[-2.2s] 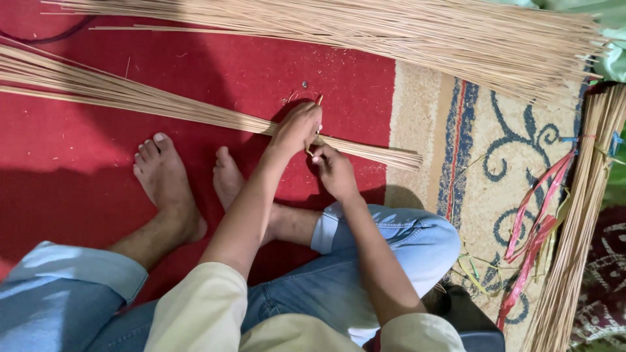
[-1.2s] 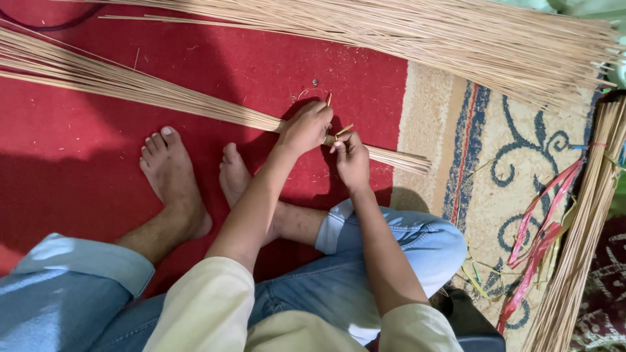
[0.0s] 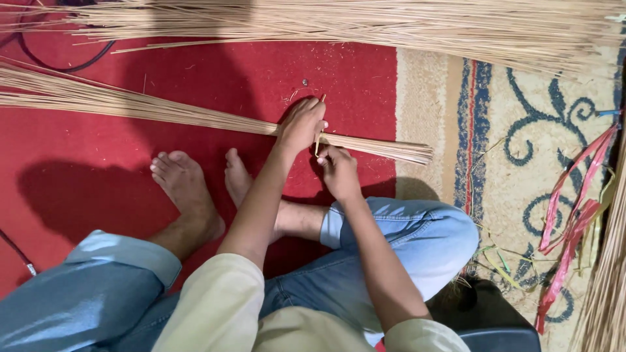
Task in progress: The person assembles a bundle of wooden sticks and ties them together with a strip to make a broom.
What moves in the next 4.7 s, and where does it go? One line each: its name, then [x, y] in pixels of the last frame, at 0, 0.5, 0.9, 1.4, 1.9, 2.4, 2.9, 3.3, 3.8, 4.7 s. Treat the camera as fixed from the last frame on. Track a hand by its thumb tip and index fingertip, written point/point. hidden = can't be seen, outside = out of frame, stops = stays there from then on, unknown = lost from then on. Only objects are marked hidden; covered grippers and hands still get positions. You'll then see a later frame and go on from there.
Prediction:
yellow-green tying strip: [319, 141] [325, 142] [332, 135] [331, 130] [330, 127] [315, 134] [315, 148] [318, 148] [317, 147] [325, 136]
left hand: [323, 125]/[317, 118] [323, 124]/[316, 120] [325, 123]/[317, 120] [331, 125]/[323, 121] [329, 131]/[327, 128] stops
right hand: [317, 159]/[319, 157] [324, 158]/[323, 160] [336, 129]/[340, 128] [337, 119]/[339, 121] [324, 140]/[329, 127] [322, 143]/[326, 141] [326, 147]/[326, 146] [325, 148]/[327, 149] [330, 149]/[328, 150] [328, 137]/[331, 140]

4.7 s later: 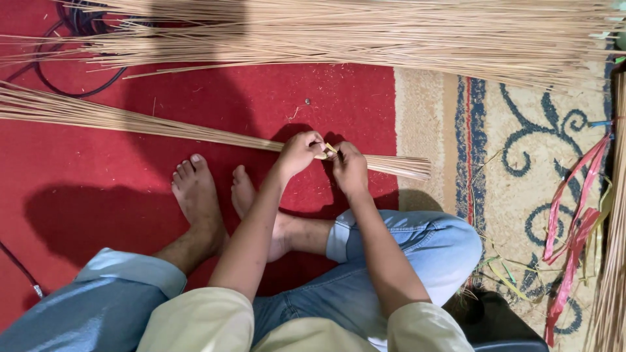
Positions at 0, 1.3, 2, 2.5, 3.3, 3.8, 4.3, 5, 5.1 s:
right hand: [329, 152]/[332, 154] [324, 155]/[331, 153] [327, 151]/[331, 152] [329, 151]/[332, 153] [332, 143]/[331, 144] [331, 140]/[331, 138] [326, 157]/[332, 152] stops

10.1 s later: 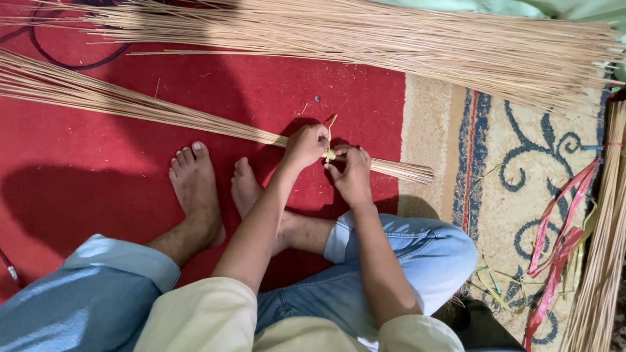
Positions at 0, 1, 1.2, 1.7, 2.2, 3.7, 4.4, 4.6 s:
right hand: [325, 167]/[337, 156] [326, 160]/[333, 152] [327, 159]/[333, 153] [335, 152]/[333, 148] [327, 149]/[330, 149] [330, 158]/[333, 150] [330, 154]/[332, 149] [331, 153]/[333, 150]

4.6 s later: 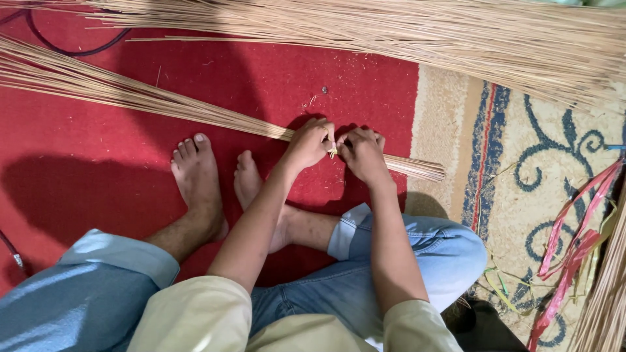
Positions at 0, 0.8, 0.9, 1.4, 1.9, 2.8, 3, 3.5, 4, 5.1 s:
slim bundle of wooden sticks: [229, 119] [228, 119] [227, 118] [225, 119] [225, 117] [226, 122] [232, 121] [241, 135] [248, 123] [260, 149]
yellow-green tying strip: [334, 150] [333, 149] [333, 149] [333, 147] [333, 145] [334, 151] [334, 147] [345, 154] [360, 153] [349, 160]
left hand: [331, 144]/[330, 141] [332, 142]/[330, 141] [333, 140]/[331, 141] [332, 140]/[331, 141] [329, 132]/[331, 138] [334, 159]/[332, 145] [333, 157]/[325, 149] [343, 164]/[331, 159] [355, 161]/[351, 154] [349, 175]/[332, 170]
right hand: [338, 148]/[340, 145] [336, 146]/[340, 144] [336, 146]/[340, 145] [333, 149]/[337, 144] [334, 150]/[338, 146] [379, 173]/[384, 156] [396, 180]/[403, 162] [422, 182]/[425, 177] [415, 176]/[426, 174] [527, 165]/[478, 127]

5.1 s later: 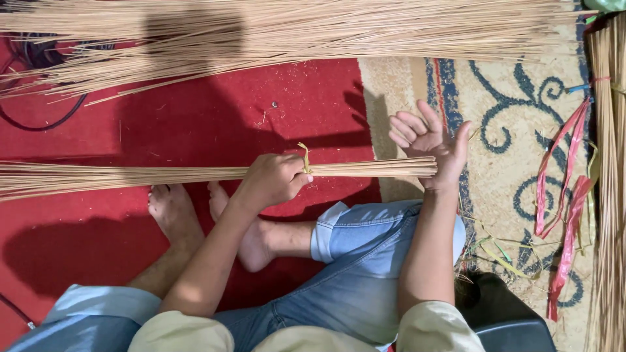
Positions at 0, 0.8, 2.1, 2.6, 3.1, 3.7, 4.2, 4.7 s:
yellow-green tying strip: [307, 164] [310, 167] [331, 141] [324, 113] [329, 150] hidden hidden [326, 150]
left hand: [310, 178]/[293, 177] [311, 177]/[301, 178] [351, 169]/[352, 171] [352, 143]/[351, 140] [327, 132]/[317, 141] [350, 133]/[348, 135] [349, 137]/[349, 137] [332, 133]/[326, 124]
right hand: [472, 127]/[419, 103] [413, 129]/[379, 133] [444, 125]/[438, 143] [435, 131]/[432, 145] [432, 129]/[426, 117] stops

